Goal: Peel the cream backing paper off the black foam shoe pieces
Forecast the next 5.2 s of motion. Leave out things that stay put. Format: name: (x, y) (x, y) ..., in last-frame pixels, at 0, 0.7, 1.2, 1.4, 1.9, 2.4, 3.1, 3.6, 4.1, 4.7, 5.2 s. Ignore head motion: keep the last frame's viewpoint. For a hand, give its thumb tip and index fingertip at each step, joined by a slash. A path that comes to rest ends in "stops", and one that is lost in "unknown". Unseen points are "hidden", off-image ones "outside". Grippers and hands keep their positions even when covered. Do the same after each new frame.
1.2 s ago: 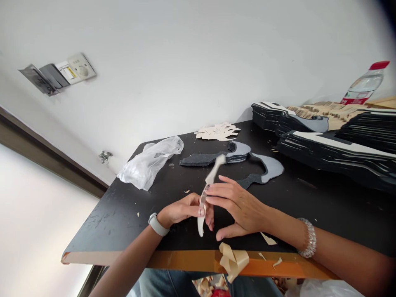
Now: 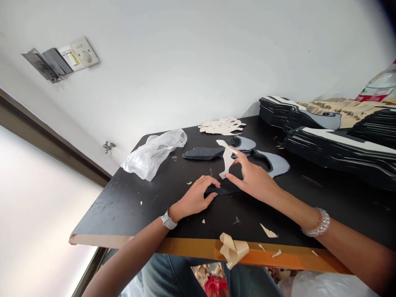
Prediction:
white adhesive strip: (228, 157) (222, 159) (225, 154) (227, 154) (228, 152) (227, 153) (215, 188) (217, 189) (217, 190) (221, 202) (221, 202)
black and grey foam shoe piece: (230, 186) (235, 181) (229, 186) (226, 185) (221, 184) (223, 187) (230, 185) (229, 186) (228, 186) (221, 193) (221, 195)
left hand: (217, 194)/(222, 188) (221, 198)/(225, 179) (219, 195)/(220, 172) (215, 182)/(212, 174) (216, 186)/(218, 174) (217, 190)/(221, 173) (215, 193)/(219, 173) (216, 200)/(221, 173) (214, 185)/(222, 175) (221, 193)/(222, 199) (216, 199)/(216, 205)
right hand: (229, 172)/(231, 146) (226, 186)/(226, 154) (229, 178)/(229, 150) (229, 179)/(231, 149) (227, 177)/(232, 147) (227, 177)/(230, 147) (225, 187)/(228, 191) (227, 187)/(230, 191) (227, 187)/(230, 191) (220, 200)/(235, 200) (219, 201)/(236, 203)

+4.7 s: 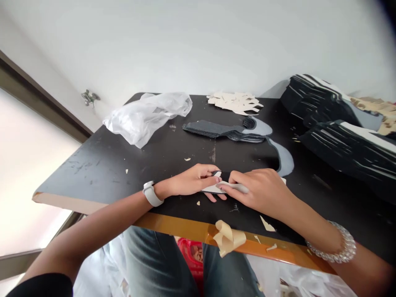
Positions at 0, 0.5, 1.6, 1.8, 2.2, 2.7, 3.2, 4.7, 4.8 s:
left hand: (230, 179)/(227, 184) (220, 183)/(219, 190) (214, 186)/(217, 183) (213, 183)/(217, 174) (222, 192)/(219, 169) (222, 194)/(226, 173) (220, 198)/(223, 184) (215, 193)/(225, 195) (215, 193)/(224, 198)
right hand: (222, 185)/(238, 187) (221, 186)/(240, 190) (229, 183)/(218, 165) (226, 184)/(220, 171) (225, 185)/(221, 170) (230, 178)/(239, 151) (233, 185)/(241, 184) (233, 182)/(246, 176) (238, 181)/(248, 178)

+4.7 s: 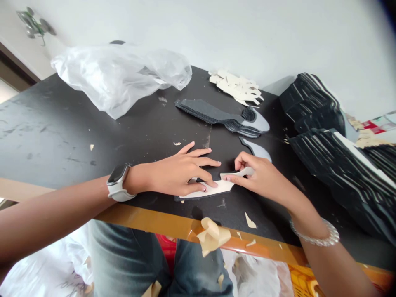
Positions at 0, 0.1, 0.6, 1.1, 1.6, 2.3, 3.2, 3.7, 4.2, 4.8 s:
white adhesive strip: (220, 186) (221, 185) (215, 185) (214, 184) (216, 183) (219, 183) (217, 184) (213, 187) (214, 183) (309, 161)
black and grey foam shoe piece: (222, 177) (221, 176) (221, 177) (219, 177) (220, 176) (221, 176) (219, 177) (217, 176) (221, 173) (322, 171)
left hand: (204, 187)/(215, 189) (205, 187)/(213, 193) (209, 197)/(207, 198) (207, 195)/(206, 196) (207, 194)/(206, 195) (207, 195)/(206, 196) (203, 199)/(219, 174) (203, 197)/(219, 172) (206, 181)/(215, 173) (215, 158)/(222, 148)
right hand: (225, 176)/(239, 172) (230, 176)/(240, 174) (234, 172)/(239, 174) (231, 173)/(240, 172) (238, 172)/(244, 173) (246, 168)/(252, 171) (246, 170)/(251, 166) (242, 180)/(244, 169) (243, 177)/(255, 170) (289, 172)/(300, 156)

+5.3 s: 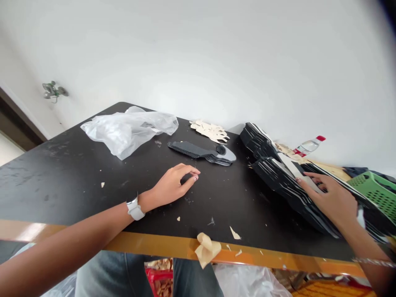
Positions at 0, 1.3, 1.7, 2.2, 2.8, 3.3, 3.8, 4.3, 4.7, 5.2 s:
black and grey foam shoe piece: (306, 181) (315, 199) (315, 199) (315, 199) hidden hidden hidden hidden hidden hidden
black and grey foam shoe piece: (203, 151) (217, 189) (218, 192) stops
white adhesive strip: hidden hidden hidden hidden hidden (209, 133) (206, 146) (213, 191) (213, 201) (211, 202)
left hand: (196, 178)/(199, 176) (199, 194)/(201, 172) (195, 196)/(198, 186) (198, 207)/(199, 193) (198, 206)/(198, 192) (198, 206)/(198, 193) (196, 172)/(194, 165) (202, 189)/(199, 193) (206, 199)/(206, 205) (200, 199)/(200, 205)
right hand: (298, 180)/(302, 175) (240, 195)/(239, 185) (289, 173)/(290, 171) (221, 151)/(224, 144) (210, 139)/(208, 136) (209, 139)/(210, 138) (208, 153)/(207, 145) (214, 195)/(215, 188) (208, 206)/(208, 202) (215, 204)/(213, 205)

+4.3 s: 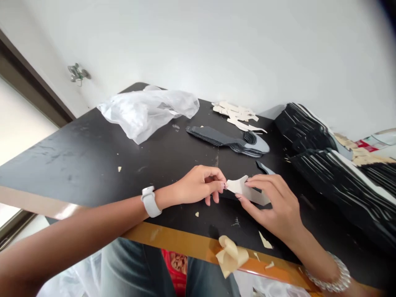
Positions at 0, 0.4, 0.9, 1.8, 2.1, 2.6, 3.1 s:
white adhesive strip: (243, 189) (242, 202) (238, 201) (219, 190) (231, 212) (246, 228) (244, 232)
cream backing paper strip: hidden hidden (230, 199) (217, 171) (224, 186) (228, 185) (221, 183)
left hand: (227, 185)/(224, 189) (232, 198)/(233, 206) (224, 197)/(224, 203) (208, 163)/(206, 166) (224, 173)/(219, 179) (216, 166)/(219, 172) (209, 159)/(221, 174)
right hand: (241, 193)/(245, 186) (233, 206)/(235, 201) (243, 204)/(241, 206) (272, 211)/(269, 214) (236, 207)/(232, 199) (247, 223)/(244, 229) (251, 231)/(248, 238)

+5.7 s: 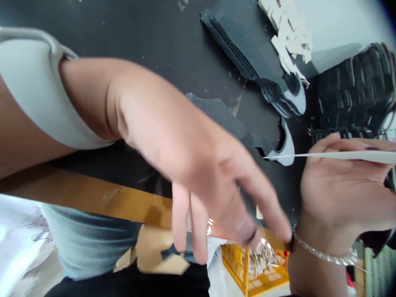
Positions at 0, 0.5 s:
white adhesive strip: (346, 155) (343, 178)
right hand: outside (359, 157)/(367, 156)

